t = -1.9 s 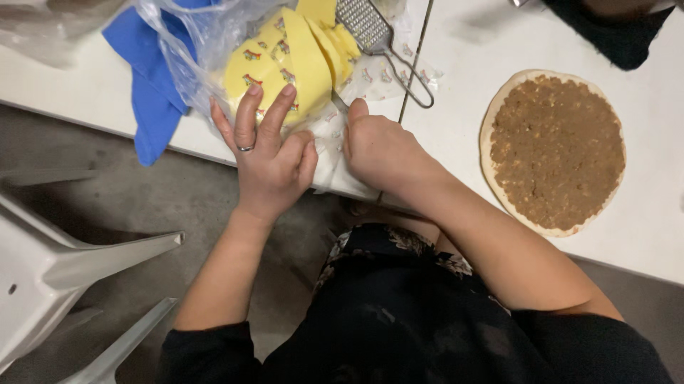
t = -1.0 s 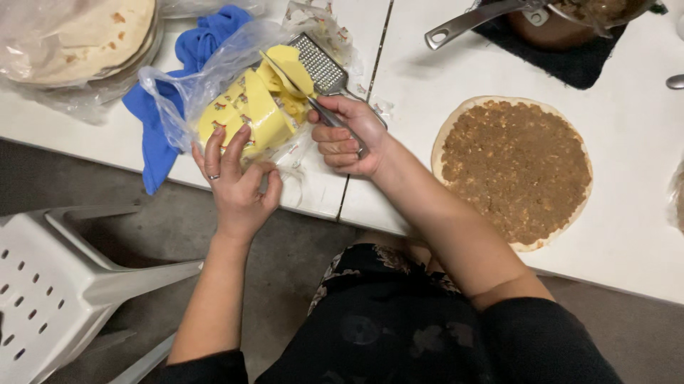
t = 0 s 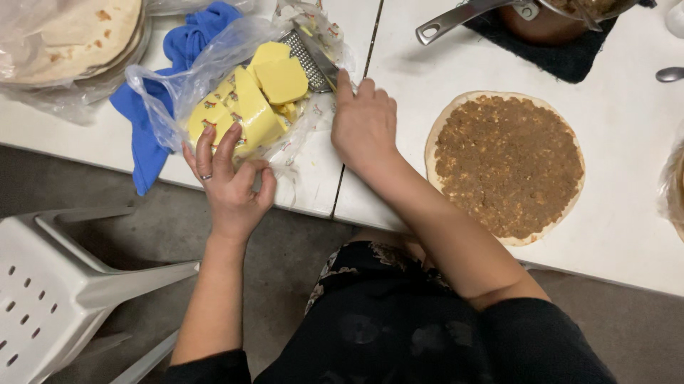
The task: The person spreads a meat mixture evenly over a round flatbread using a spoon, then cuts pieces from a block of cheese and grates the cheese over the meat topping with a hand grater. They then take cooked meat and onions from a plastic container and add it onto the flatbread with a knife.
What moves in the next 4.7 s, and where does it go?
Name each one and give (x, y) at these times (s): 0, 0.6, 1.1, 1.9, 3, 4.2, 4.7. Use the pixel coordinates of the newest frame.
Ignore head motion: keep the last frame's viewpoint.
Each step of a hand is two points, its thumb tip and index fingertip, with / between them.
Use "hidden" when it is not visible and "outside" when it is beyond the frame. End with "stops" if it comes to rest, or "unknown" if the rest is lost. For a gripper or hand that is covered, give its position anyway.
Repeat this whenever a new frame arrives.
steel knife: (328, 70) (328, 73) (336, 71) (358, 82) stops
metal hand grater: (312, 68) (312, 68) (312, 68) (312, 68) (403, 96) (557, 156) (565, 152)
left hand: (266, 169)/(261, 173) (283, 178)/(265, 176) (289, 148)/(274, 160) (309, 125)/(297, 122) (308, 167)/(301, 160) (478, 172)/(464, 171) (517, 199)/(507, 210)
right hand: (348, 112)/(345, 70) (359, 109)/(348, 71) (369, 110)/(359, 72) (338, 104)/(339, 93) (455, 139)/(451, 144) (580, 222)/(571, 225) (546, 231)/(534, 230)

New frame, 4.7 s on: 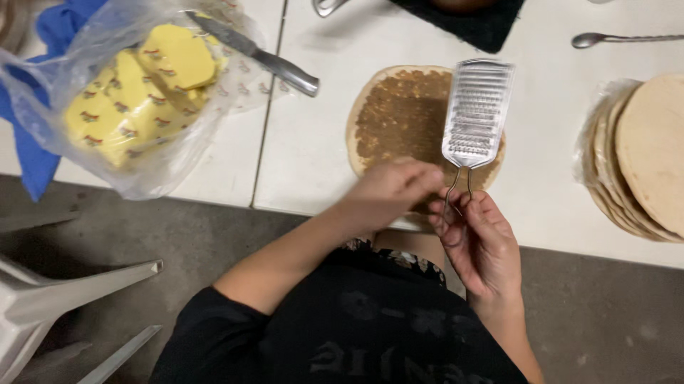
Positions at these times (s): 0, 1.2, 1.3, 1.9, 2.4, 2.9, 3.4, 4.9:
metal hand grater: (474, 123) (491, 99) (489, 94) (503, 100) (505, 106) (506, 109) (506, 108) (438, 131)
broad cheese slice: (182, 58) (176, 50) (172, 45) (159, 18) (192, 40) (186, 51) stops
left hand: (442, 173)/(439, 184) (421, 191)/(422, 184) (423, 188)/(425, 180) (432, 189)/(433, 185) (437, 190)/(437, 191) (437, 192)/(437, 193) (436, 192)/(436, 187) (417, 193)/(417, 193)
right hand: (474, 202)/(463, 202) (236, 68)/(229, 59) (236, 64)/(230, 53) (208, 17)/(202, 6) (215, 36)/(221, 29) (222, 38)/(218, 23) (229, 62)/(217, 60) (452, 129)/(463, 112)

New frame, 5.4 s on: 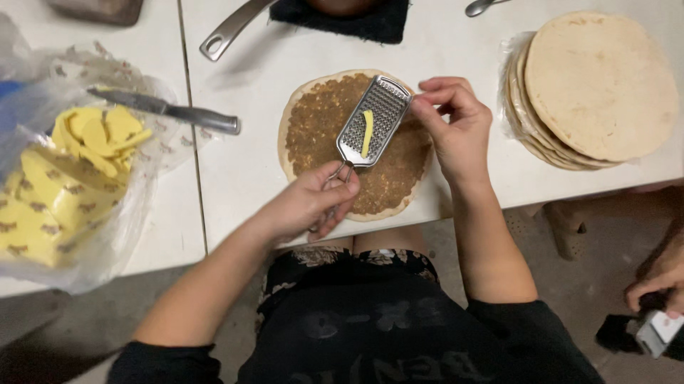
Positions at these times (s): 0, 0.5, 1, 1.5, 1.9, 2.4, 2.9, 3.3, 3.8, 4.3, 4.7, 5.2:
thin cheese strip: (368, 132) (373, 141) (384, 142) (380, 142) (387, 131) (380, 138) (382, 128) (378, 128) (379, 136) (379, 133) (373, 131) (371, 137)
left hand: (357, 184)/(354, 190) (351, 180)/(346, 187) (345, 173)/(347, 190) (347, 174)/(346, 185) (352, 170)/(346, 179) (349, 166)/(349, 178) (349, 160)/(350, 173) stops
right hand: (411, 106)/(419, 100) (380, 109)/(393, 95) (395, 108)/(399, 100) (376, 118)/(395, 100) (387, 101)/(399, 100) (381, 115)/(402, 96) (397, 91)/(401, 86) (380, 97)/(397, 87) (379, 117)/(404, 86) (385, 111)/(401, 89) (380, 103)/(395, 83) (371, 122)/(398, 84)

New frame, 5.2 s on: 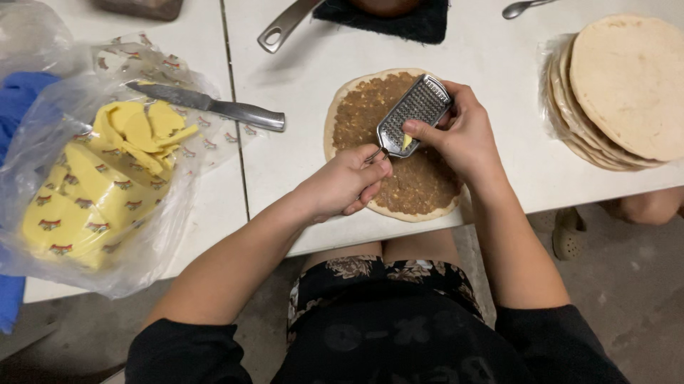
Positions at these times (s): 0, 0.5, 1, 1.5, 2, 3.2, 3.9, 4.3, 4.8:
right hand: (407, 125)/(432, 87) (412, 128)/(438, 85) (423, 106)/(436, 82) (412, 111)/(431, 86) (402, 139)/(444, 82) (402, 131)/(447, 88) (457, 103)/(455, 87) (423, 121)/(446, 94) (419, 95)/(454, 75)

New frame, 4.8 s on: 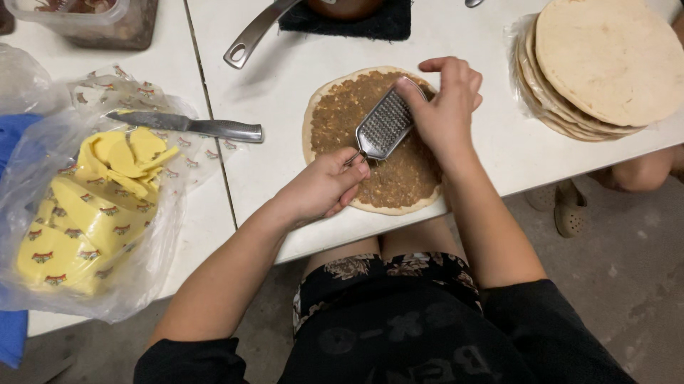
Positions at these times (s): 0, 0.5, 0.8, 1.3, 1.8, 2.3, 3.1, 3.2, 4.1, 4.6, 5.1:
metal hand grater: (388, 125) (386, 118) (385, 110) (386, 114) (381, 115) (383, 113) (309, 74) (258, 84) (125, 153) stops
left hand: (366, 166)/(365, 178) (366, 161)/(366, 174) (369, 157)/(368, 167) (368, 159)/(369, 171) (363, 156)/(365, 170) (365, 158)/(368, 172) (302, 148)/(301, 146) (259, 173)/(257, 165) (171, 213)/(142, 214) (283, 185)/(278, 200) (74, 50)/(98, 65)
right hand: (392, 92)/(424, 69) (386, 122)/(441, 62) (390, 115)/(446, 53) (437, 96)/(424, 89) (438, 110)/(413, 104) (441, 111)/(419, 96) (464, 118)/(465, 106) (461, 122)/(463, 112) (427, 133)/(431, 135) (389, 114)/(394, 110) (379, 98)/(388, 101)

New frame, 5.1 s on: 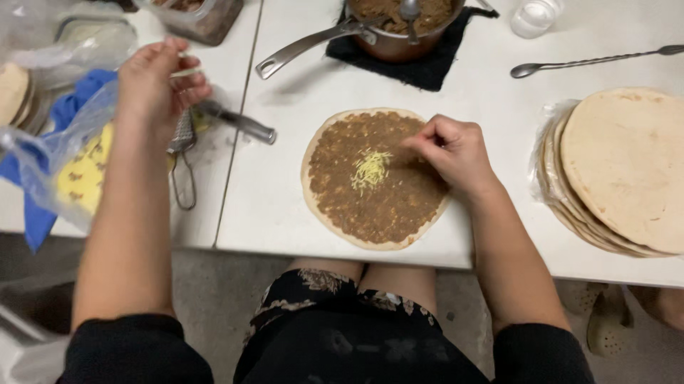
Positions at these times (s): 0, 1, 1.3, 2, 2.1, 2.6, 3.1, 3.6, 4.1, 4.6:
blue cloth: (43, 149) (18, 185) outside (23, 182) (27, 178) (32, 173) (41, 170) (22, 150) (17, 160) (17, 160)
clear plastic container of meat: (195, 16) (195, 16) (195, 16) (195, 16) (195, 16) (195, 16) (195, 16) (195, 16) (195, 16) outside
left hand: (171, 37)/(185, 52) (55, 198)/(10, 196) outside/(1, 229) (67, 233)/(59, 208) (77, 229)/(68, 202) (57, 229)/(62, 200) (57, 220)/(46, 206) (21, 182)/(5, 168) (184, 10)/(200, 29) outside
right hand: (407, 139)/(415, 145) (389, 129)/(379, 115) (193, 247)/(163, 219) (69, 218)/(77, 206) (61, 213)/(87, 203) (57, 214)/(93, 205) (64, 209)/(92, 204) (148, 207)/(141, 197) (523, 144)/(503, 160) (496, 151)/(492, 170)

